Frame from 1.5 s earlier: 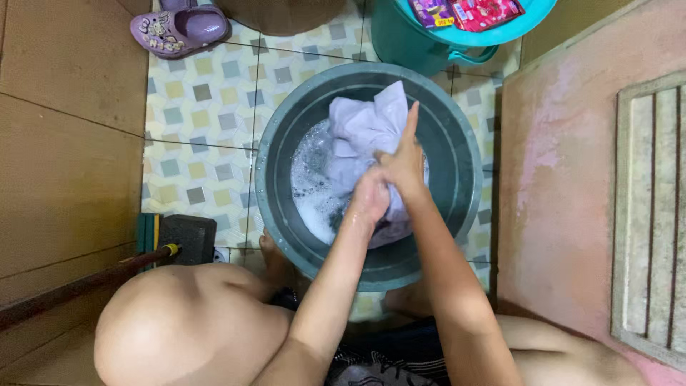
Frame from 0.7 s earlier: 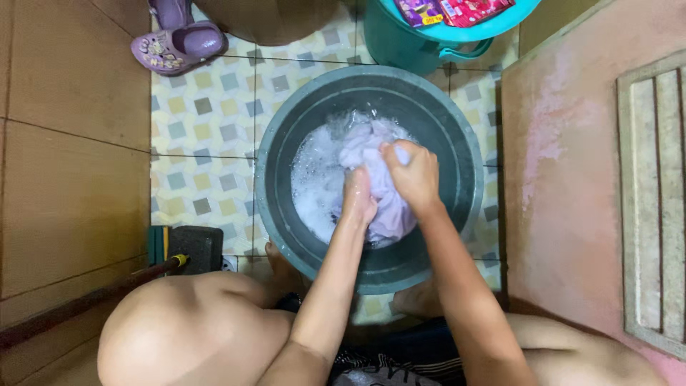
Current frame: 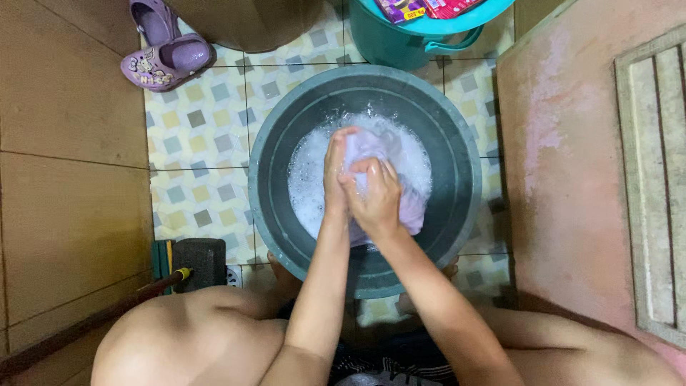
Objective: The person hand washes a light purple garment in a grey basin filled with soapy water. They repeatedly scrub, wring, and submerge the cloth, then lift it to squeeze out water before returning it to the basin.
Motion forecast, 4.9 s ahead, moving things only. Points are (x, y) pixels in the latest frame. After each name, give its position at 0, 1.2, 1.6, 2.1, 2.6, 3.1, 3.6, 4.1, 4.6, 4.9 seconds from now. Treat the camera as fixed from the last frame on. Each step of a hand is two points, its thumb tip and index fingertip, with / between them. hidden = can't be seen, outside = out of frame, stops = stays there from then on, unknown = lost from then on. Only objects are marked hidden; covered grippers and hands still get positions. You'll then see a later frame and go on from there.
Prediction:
light purple garment: (375, 172) (383, 146) (389, 148) (379, 161) (371, 176) (367, 199) (360, 191) (356, 179) (349, 202) (348, 185)
left hand: (338, 136)/(350, 129) (307, 127)/(321, 137) (356, 137)/(355, 149) (334, 133)/(343, 149) (324, 140)/(332, 131) (353, 172)/(343, 159) (336, 160)/(333, 161) (363, 144)/(351, 125) (347, 164)/(331, 149) (338, 154)/(316, 139)
right hand: (344, 176)/(356, 170) (441, 109)/(446, 96) (444, 110)/(428, 105) (435, 109)/(422, 127) (380, 134)/(385, 124) (379, 168)/(371, 150) (371, 135)/(369, 135) (367, 152)/(376, 125) (361, 151)/(363, 144) (380, 136)/(379, 128)

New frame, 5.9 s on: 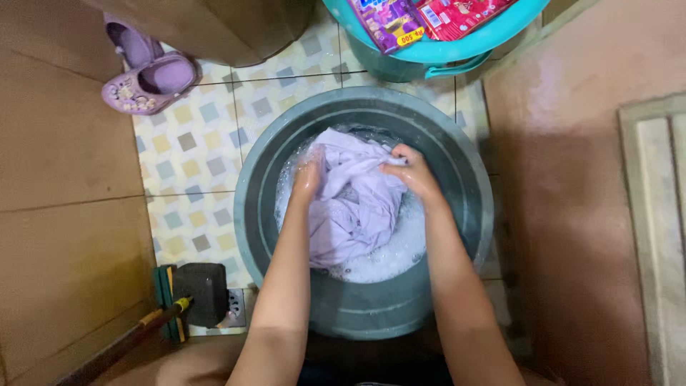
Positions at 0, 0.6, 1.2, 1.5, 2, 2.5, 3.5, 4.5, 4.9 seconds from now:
light purple garment: (354, 195) (376, 243) (360, 252) (354, 238) (355, 264) (354, 273) (361, 281) (369, 288) (386, 288)
left hand: (335, 166)/(306, 144) (360, 217)/(357, 185) (328, 198)/(342, 179) (323, 188)/(339, 185) (345, 196)/(362, 198) (335, 208)/(349, 212) (349, 213)/(359, 221) (353, 266)/(355, 249) (350, 257)/(356, 262)
right hand: (383, 169)/(393, 164) (405, 201)/(399, 195) (371, 221)/(367, 202) (327, 270)/(335, 264) (322, 271)/(330, 267) (326, 249)/(335, 251) (345, 302)/(354, 257) (415, 246)/(418, 227) (436, 236)/(438, 218)

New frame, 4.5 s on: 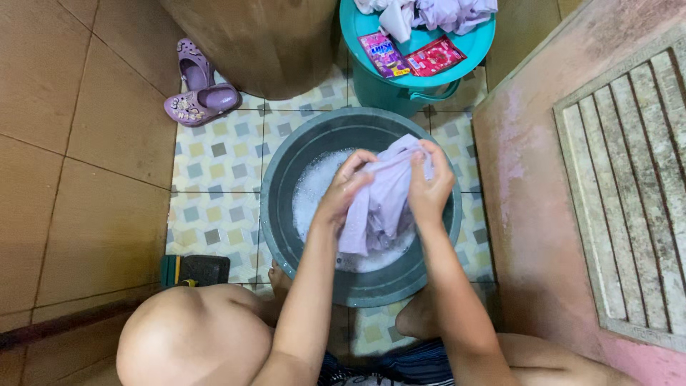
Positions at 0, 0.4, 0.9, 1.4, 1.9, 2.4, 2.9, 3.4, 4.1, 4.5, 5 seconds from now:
light purple garment: (384, 195) (397, 189) (379, 202) (377, 201) (378, 206) (377, 206) (372, 204) (370, 211) (380, 199) (374, 204) (401, 182)
left hand: (373, 178)/(376, 165) (376, 157)/(378, 168) (364, 159)/(373, 172) (367, 162)/(376, 168) (371, 161)/(380, 165) (365, 162)/(375, 172) (362, 157)/(372, 162) (360, 157)/(362, 173) (376, 158)/(383, 164) (380, 152)/(377, 159) (378, 163)/(383, 150)
right hand: (418, 152)/(420, 144) (432, 144)/(432, 136) (373, 149)/(381, 159) (370, 142)/(380, 157) (377, 147)/(388, 159) (376, 147)/(383, 160) (367, 150)/(377, 163) (367, 161)/(373, 166) (389, 146)/(396, 157) (371, 188)/(375, 170) (428, 149)/(439, 124)

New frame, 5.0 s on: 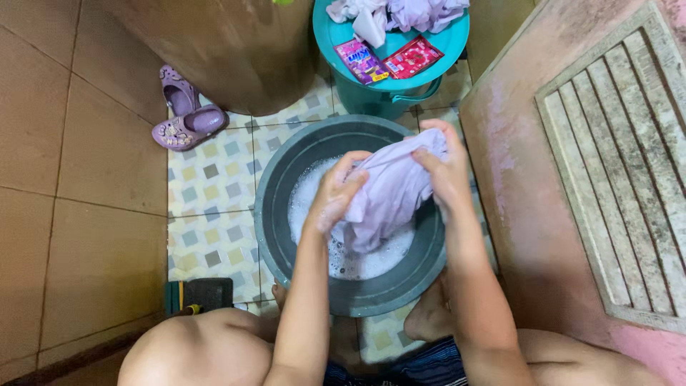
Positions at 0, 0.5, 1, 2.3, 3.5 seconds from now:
light purple garment: (388, 191) (362, 222) (362, 209) (354, 212) (364, 206)
left hand: (363, 175)/(367, 161) (340, 170)/(346, 173) (343, 170)/(356, 170) (336, 160)/(347, 158) (348, 164)/(348, 166)
right hand: (411, 156)/(419, 129) (338, 176)/(347, 181) (352, 159)/(363, 169) (337, 176)/(348, 183) (361, 177)/(361, 155)

